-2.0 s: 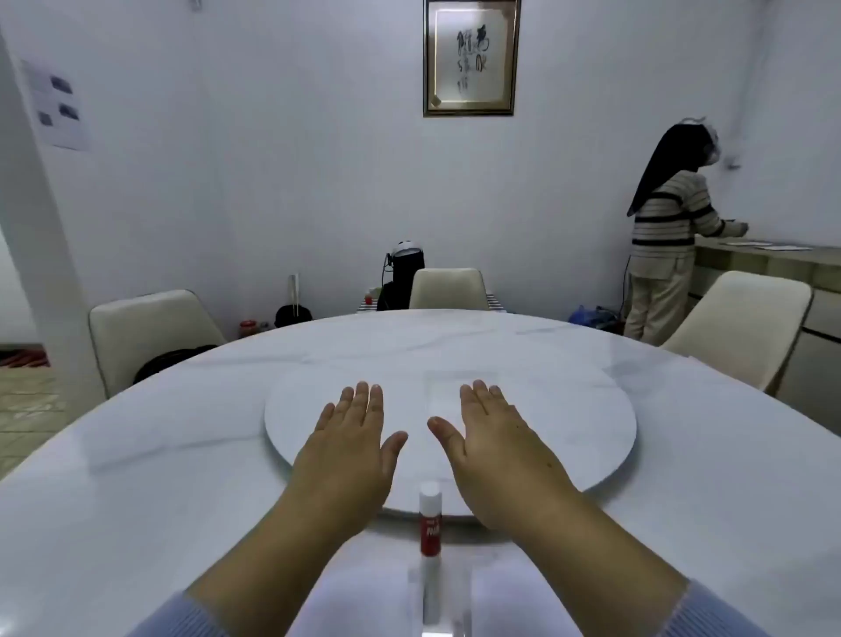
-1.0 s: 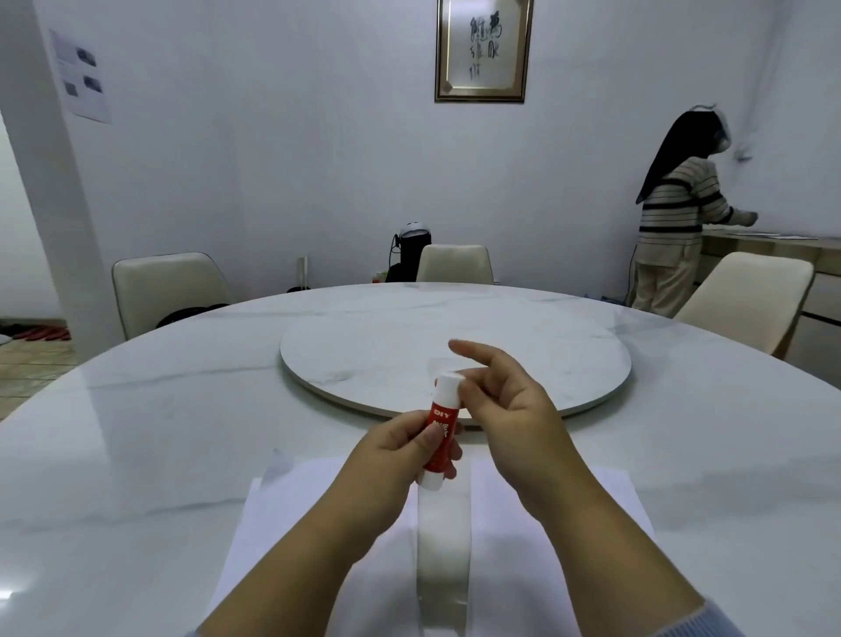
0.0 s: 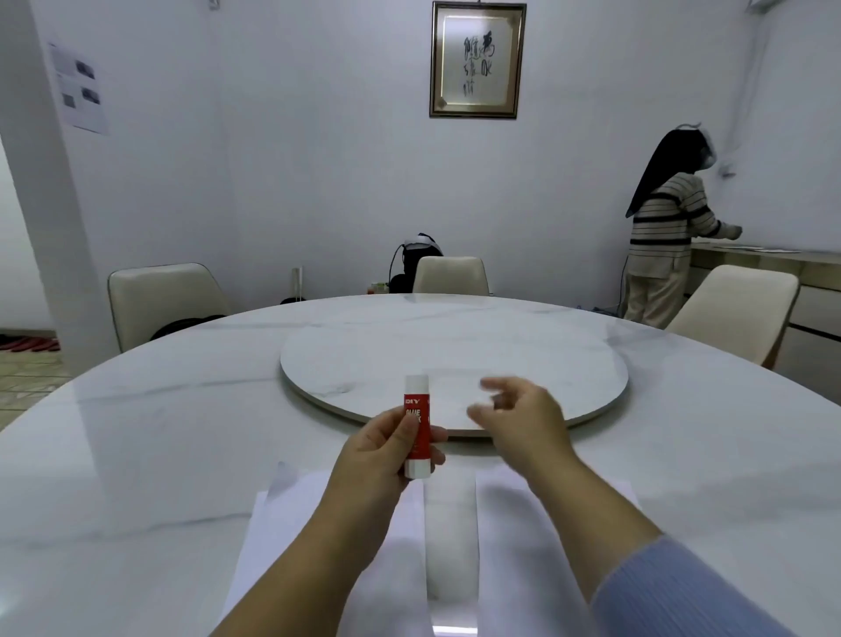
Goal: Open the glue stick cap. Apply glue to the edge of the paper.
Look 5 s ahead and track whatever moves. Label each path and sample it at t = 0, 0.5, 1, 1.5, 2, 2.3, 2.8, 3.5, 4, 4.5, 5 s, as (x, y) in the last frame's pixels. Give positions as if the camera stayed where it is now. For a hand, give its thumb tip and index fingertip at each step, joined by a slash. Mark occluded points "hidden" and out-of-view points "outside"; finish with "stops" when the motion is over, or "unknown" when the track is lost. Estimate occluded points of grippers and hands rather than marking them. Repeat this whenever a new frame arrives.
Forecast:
red and white glue stick: (417, 426) (410, 422) (412, 417) (423, 418) (423, 423) (422, 424) (423, 422) (420, 414) (530, 403) (518, 423) (465, 436)
white glue stick cap: (497, 401) (458, 452) hidden hidden hidden hidden hidden hidden (457, 461) stops
white paper sheet: (355, 571) (355, 571) (355, 571) (355, 571) (355, 571) (355, 571) (355, 571) (355, 571) (355, 571) (345, 581) (330, 588)
left hand: (415, 413)/(437, 411) (411, 413)/(416, 402) (415, 410)/(426, 410) (424, 415)/(434, 401) (427, 422)/(433, 406) (422, 419)/(433, 406) (422, 420)/(432, 404) (422, 416)/(430, 407) (377, 488)/(355, 441) (349, 442)/(351, 456) (366, 513)/(371, 464)
right hand: (470, 405)/(475, 384) (449, 427)/(455, 416) (419, 438)/(419, 466) (420, 449)/(413, 464) (433, 455)/(428, 465) (454, 441)/(411, 490) (453, 438)/(411, 484) (441, 437)/(426, 464) (549, 406)/(545, 425) (542, 404)/(534, 422) (462, 420)/(461, 422)

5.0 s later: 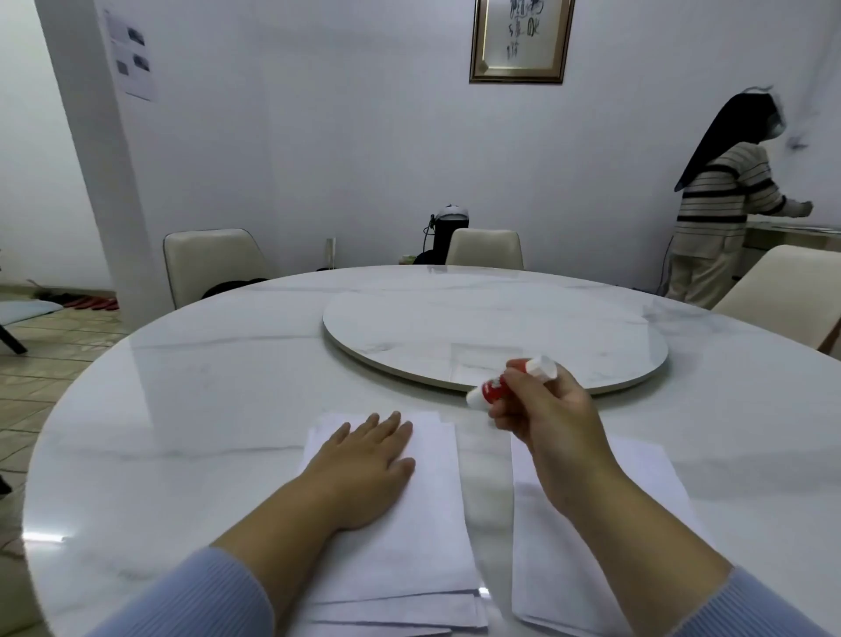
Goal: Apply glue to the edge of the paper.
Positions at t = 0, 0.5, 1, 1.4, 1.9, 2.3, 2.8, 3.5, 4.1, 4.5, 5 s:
red and white glue stick: (510, 384) (434, 408) (481, 520) (563, 415) (507, 425) (469, 431) (527, 437) (489, 413) (481, 472) (551, 482) (543, 398)
white paper sheet: (384, 506) (381, 506) (381, 506) (364, 510) (363, 504) (362, 502) (357, 492) (425, 528) (421, 530) (397, 524) (383, 500)
white paper sheet: (401, 611) (401, 611) (401, 611) (456, 505) (456, 566) (449, 573) (449, 573) hidden hidden hidden (271, 481)
left hand: (409, 453)/(413, 413) (400, 448)/(411, 412) (415, 455)/(413, 415) (422, 457)/(412, 428) (439, 490)/(441, 435) (438, 487)/(440, 434) (428, 501)/(447, 445) (431, 478)/(405, 426) (422, 469)/(405, 423) (414, 478)/(413, 426) (425, 447)/(436, 414)
right hand: (507, 371)/(506, 372) (429, 401)/(430, 401) (477, 492)/(472, 504) (574, 397)/(560, 402) (495, 426)/(490, 411) (455, 430)/(450, 417) (526, 422)/(517, 433) (478, 411)/(478, 401) (476, 466)/(472, 465) (562, 475)/(532, 480) (545, 386)/(539, 387)

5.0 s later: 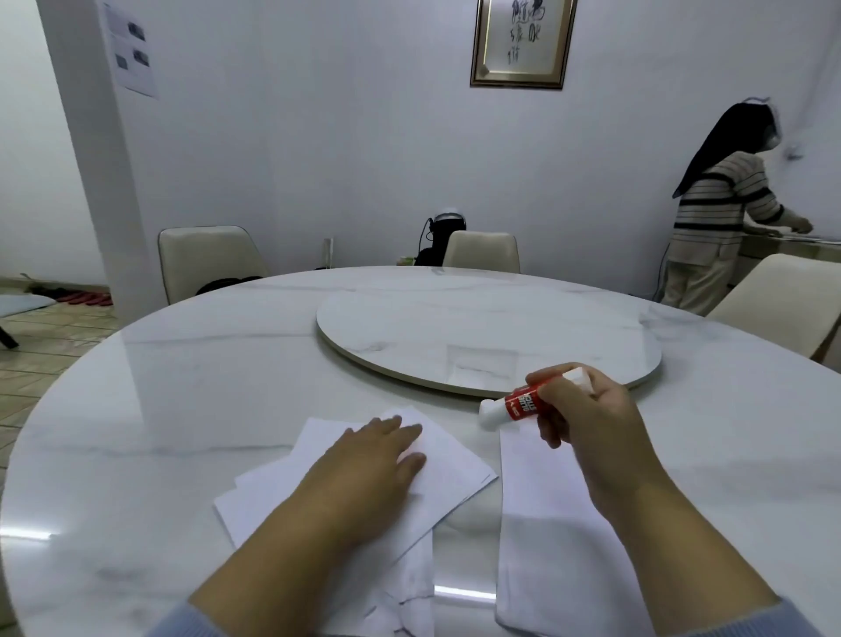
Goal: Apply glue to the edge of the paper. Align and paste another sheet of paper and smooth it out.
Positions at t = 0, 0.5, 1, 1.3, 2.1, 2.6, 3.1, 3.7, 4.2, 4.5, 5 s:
red and white glue stick: (532, 399) (476, 425) (502, 487) (549, 374) (461, 383) stops
white paper sheet: (256, 478) (285, 438) (285, 438) hidden hidden hidden hidden hidden hidden hidden hidden
white paper sheet: (585, 532) (585, 532) (585, 532) (585, 532) (585, 532) (588, 523) (646, 533) hidden (644, 388) (635, 475) (632, 486)
white paper sheet: hidden hidden hidden hidden hidden hidden hidden hidden (564, 503) (634, 502) (634, 502)
left hand: (414, 447)/(427, 414) (446, 500)/(448, 444) (440, 503)/(441, 443) (444, 511)/(450, 447) (455, 516)/(462, 455) (455, 516)/(462, 455) (474, 497)/(478, 448) (393, 451)/(421, 393) (381, 402)/(370, 369) (347, 395)/(337, 369) (348, 398)/(346, 377)
right hand: (536, 387)/(529, 388) (466, 428)/(458, 417) (495, 484)/(488, 488) (543, 396)/(566, 374) (447, 399)/(481, 346) (586, 520)/(579, 451) (611, 505)/(609, 442) (585, 371)/(564, 334) (678, 429)/(641, 383) (632, 469)/(633, 433) (641, 427)/(637, 371)

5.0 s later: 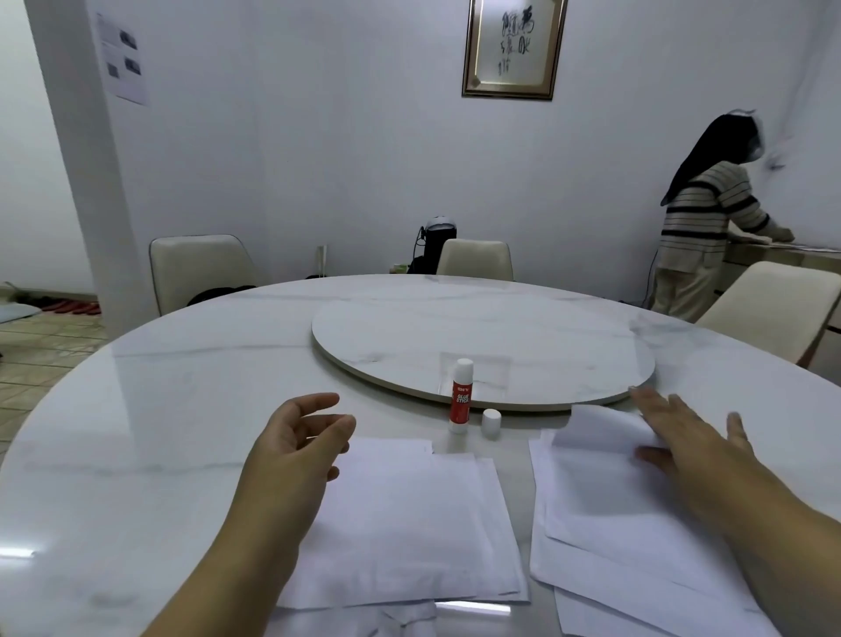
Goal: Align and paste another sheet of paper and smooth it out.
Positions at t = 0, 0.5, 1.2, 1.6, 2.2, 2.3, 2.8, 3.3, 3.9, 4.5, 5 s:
white paper sheet: (637, 506) (592, 331) (410, 446) (385, 507) (384, 517) (383, 518) (382, 521) (385, 532) (395, 540) (395, 541) (405, 519)
left hand: (348, 414)/(346, 393) (334, 412)/(368, 398) (321, 460)/(327, 451) (300, 536)/(303, 507) (294, 556)/(298, 520) (294, 558)/(299, 522) (292, 566)/(298, 533) (300, 544)/(317, 510) (381, 506)/(358, 444) (362, 502)/(305, 445) (344, 473)/(293, 433)
right hand: (639, 438)/(634, 382) (635, 315)/(637, 229) (483, 480)/(473, 430) (449, 544)/(445, 508) (450, 550)/(449, 521) (450, 550)/(447, 522) (450, 550)/(447, 522) (452, 546)/(462, 480) (427, 494)/(439, 444) (435, 491)/(464, 435) (473, 459)/(476, 474)

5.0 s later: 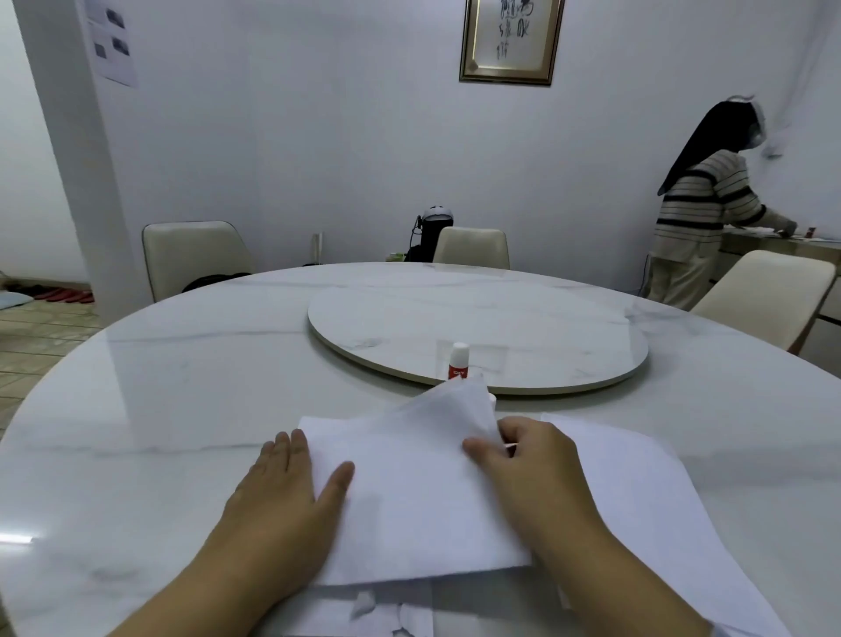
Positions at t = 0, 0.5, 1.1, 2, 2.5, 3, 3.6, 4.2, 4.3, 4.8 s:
white paper sheet: (401, 493) (475, 404) (600, 328) (579, 327) (450, 472) (469, 486) (457, 506) (462, 537) (462, 539) (467, 550)
left hand: (341, 453)/(290, 414) (316, 446)/(310, 413) (382, 494)/(336, 431) (375, 470)/(372, 457) (358, 424)/(365, 385) (426, 499)/(401, 390) (442, 428)/(433, 385) (457, 453)/(467, 431) (458, 449)/(465, 435) (471, 450)/(467, 452)
right hand: (468, 438)/(471, 453) (575, 375)/(557, 385) (645, 379)/(653, 371) (648, 369)/(646, 360) (519, 397)/(499, 417) (496, 409)/(466, 421) (489, 431)/(468, 446) (478, 454)/(464, 468) (476, 451)/(469, 465) (465, 436)/(457, 458)

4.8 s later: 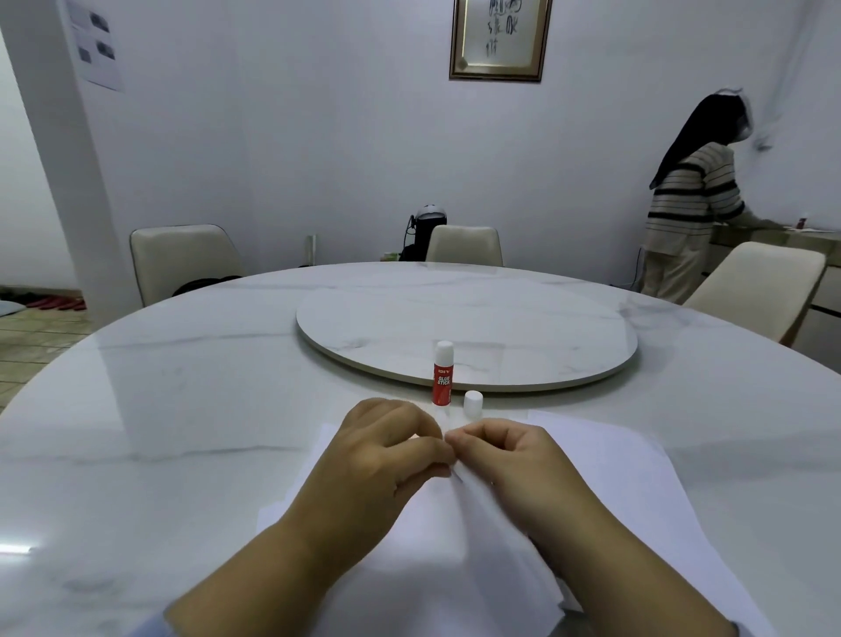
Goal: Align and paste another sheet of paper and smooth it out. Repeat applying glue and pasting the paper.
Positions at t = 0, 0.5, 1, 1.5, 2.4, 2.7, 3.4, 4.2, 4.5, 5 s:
red and white glue stick: (443, 378) (443, 378) (443, 378) (443, 378) (443, 378) (440, 377) (461, 401) (465, 429) (471, 476) (512, 386)
white paper sheet: hidden (506, 493) (427, 552) (427, 552) (392, 502) (388, 494) (383, 494) (383, 494) (383, 494) (364, 544)
white paper sheet: (434, 552) (418, 549) (295, 464) (409, 420) (539, 358) (528, 376) stops
left hand: (450, 449)/(446, 451) (426, 428)/(430, 432) (304, 361)/(304, 359) (276, 342)/(279, 330) (431, 507)/(427, 440) (424, 489)/(421, 431) (428, 476)/(422, 427) (420, 470)/(425, 425) (421, 471)/(424, 425) (407, 470)/(373, 437)
right hand: (444, 435)/(436, 457) (501, 425)/(500, 458) (460, 460)/(479, 431) (478, 392)/(513, 278) (558, 346)/(555, 330) (420, 381)/(450, 360) (444, 408)/(458, 389) (452, 434)/(456, 421) (463, 476)/(458, 464) (506, 379)/(506, 374)

